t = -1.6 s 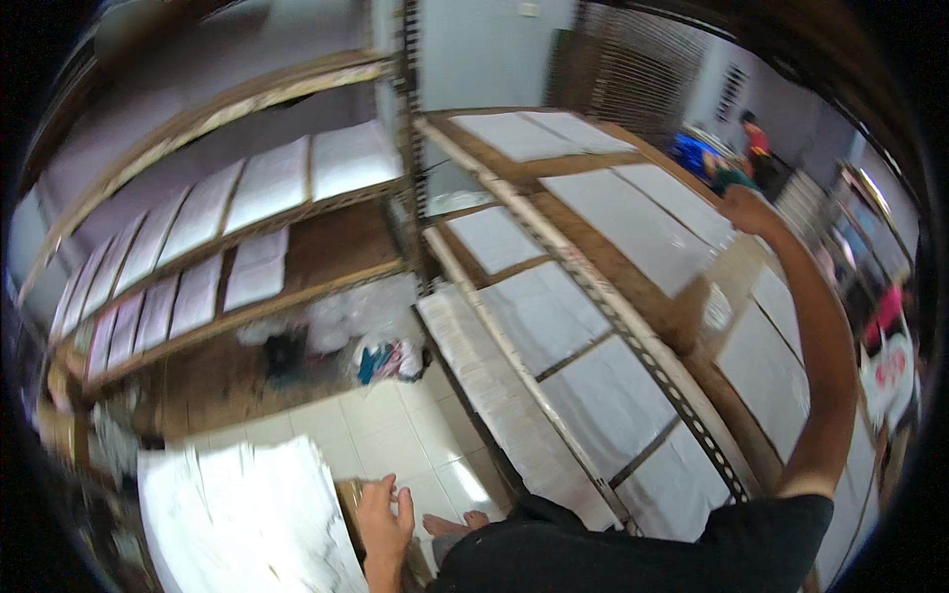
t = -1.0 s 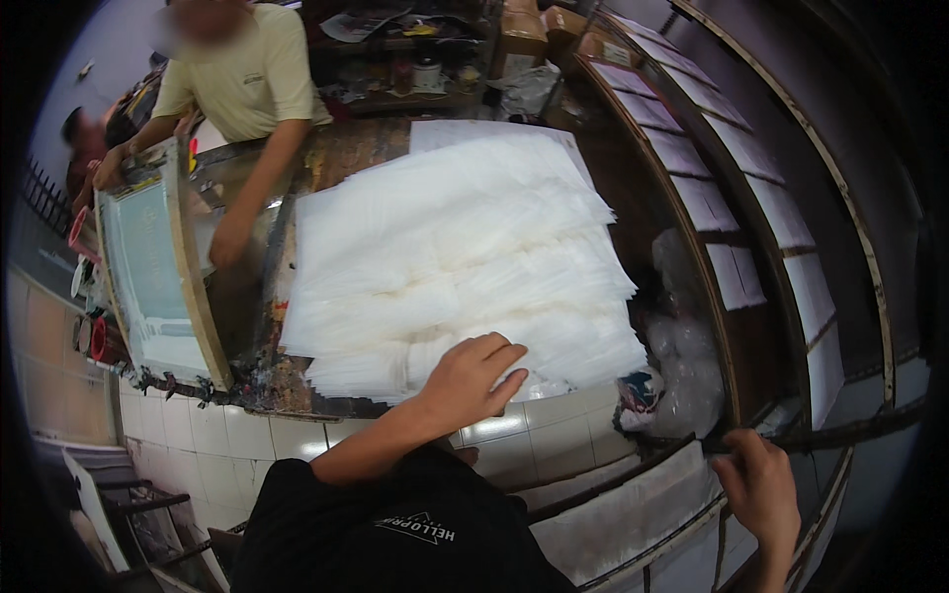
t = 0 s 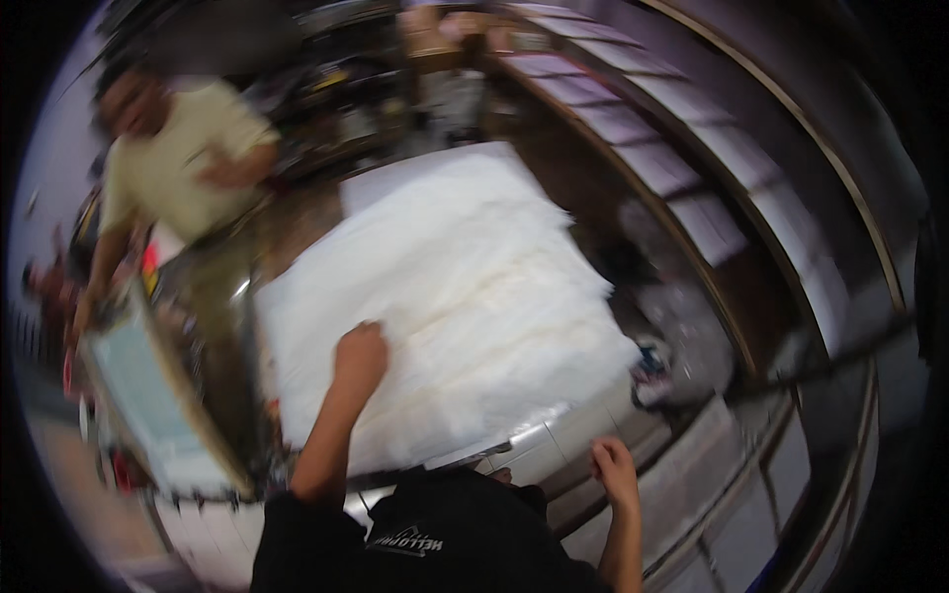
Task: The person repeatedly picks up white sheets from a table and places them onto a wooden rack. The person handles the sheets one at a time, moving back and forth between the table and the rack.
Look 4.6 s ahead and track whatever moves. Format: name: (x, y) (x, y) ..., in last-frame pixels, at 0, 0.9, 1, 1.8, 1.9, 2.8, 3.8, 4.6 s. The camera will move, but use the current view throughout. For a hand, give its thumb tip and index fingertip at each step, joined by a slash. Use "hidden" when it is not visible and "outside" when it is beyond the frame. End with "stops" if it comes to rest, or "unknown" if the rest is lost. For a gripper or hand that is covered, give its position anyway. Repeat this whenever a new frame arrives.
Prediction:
white printed sheet: (319, 319) (791, 418) (806, 432) (828, 552) (827, 551) hidden hidden hidden
left hand: (380, 340)/(379, 333) (574, 446)/(589, 432) (571, 448)/(586, 435) (571, 458)/(586, 444) (566, 457)/(581, 444) (564, 484)/(575, 465) (465, 466)/(471, 449) (393, 469)/(392, 454)
right hand: (595, 445)/(592, 445) (815, 421)/(811, 410) (836, 435)/(833, 424) unknown

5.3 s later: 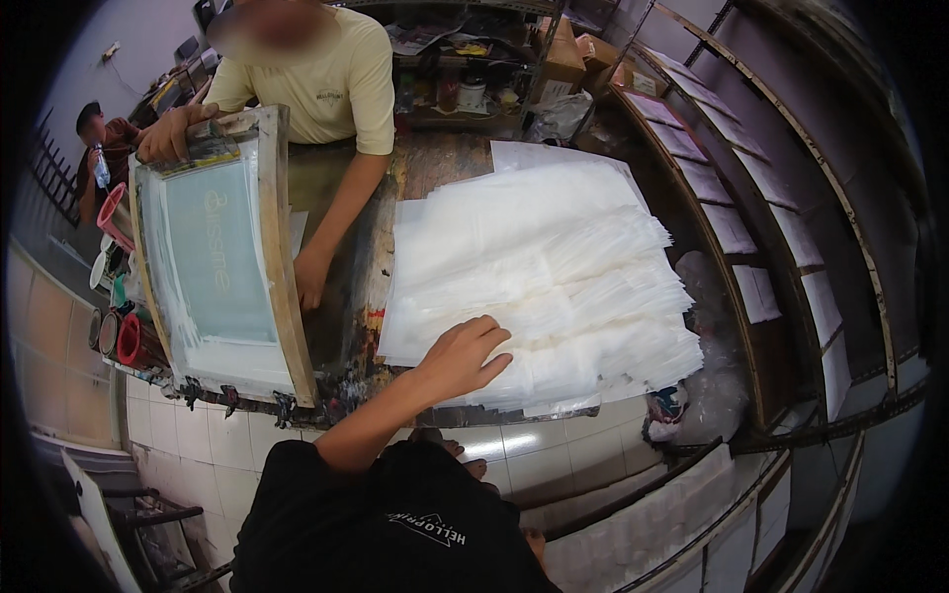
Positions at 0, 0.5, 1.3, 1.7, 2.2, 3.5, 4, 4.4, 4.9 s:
white printed sheet: hidden (401, 249) (496, 248) (571, 298) (631, 381) hidden hidden hidden hidden
left hand: (506, 359)/(505, 338) (529, 329)/(532, 307) (505, 284)/(502, 276) (562, 337)/(574, 328) (607, 432)/(624, 420) (546, 540)/(557, 533) (531, 536)/(541, 527) (522, 533)/(532, 526) (513, 517)/(526, 507)
right hand: (525, 527)/(522, 531) (520, 528)/(518, 531) (532, 506)/(526, 508) (596, 421)/(605, 406) (637, 409)/(628, 407) unknown

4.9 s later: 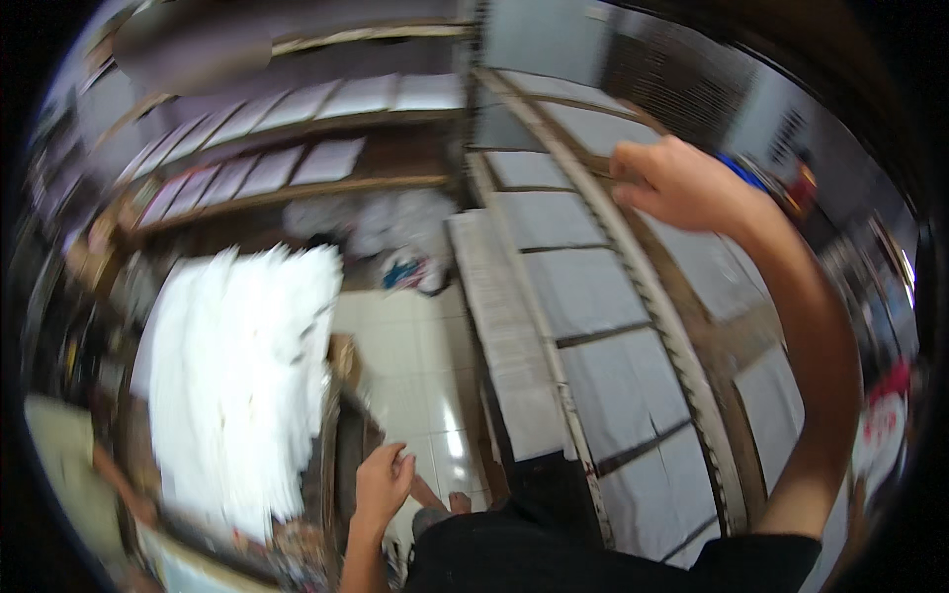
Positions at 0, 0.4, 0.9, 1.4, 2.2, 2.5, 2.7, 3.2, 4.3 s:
white printed sheet: hidden hidden hidden (188, 524) (203, 451) (204, 422) (228, 392) (345, 368) (714, 251)
left hand: (411, 459)/(403, 446) (379, 478)/(368, 468) (304, 476)/(298, 472) (296, 447)/(288, 441) (245, 415)/(231, 424) (222, 432)/(219, 431) (252, 408)/(248, 389) (378, 387)/(379, 368) (453, 431)/(451, 418)
right hand: (626, 192)/(627, 174) (334, 370)/(315, 352) (450, 437)/(458, 439) (514, 456)/(520, 461) (515, 471)/(519, 479) (447, 438)/(453, 439) (355, 389)/(354, 371) (380, 352)/(382, 347) (760, 298)/(763, 299)

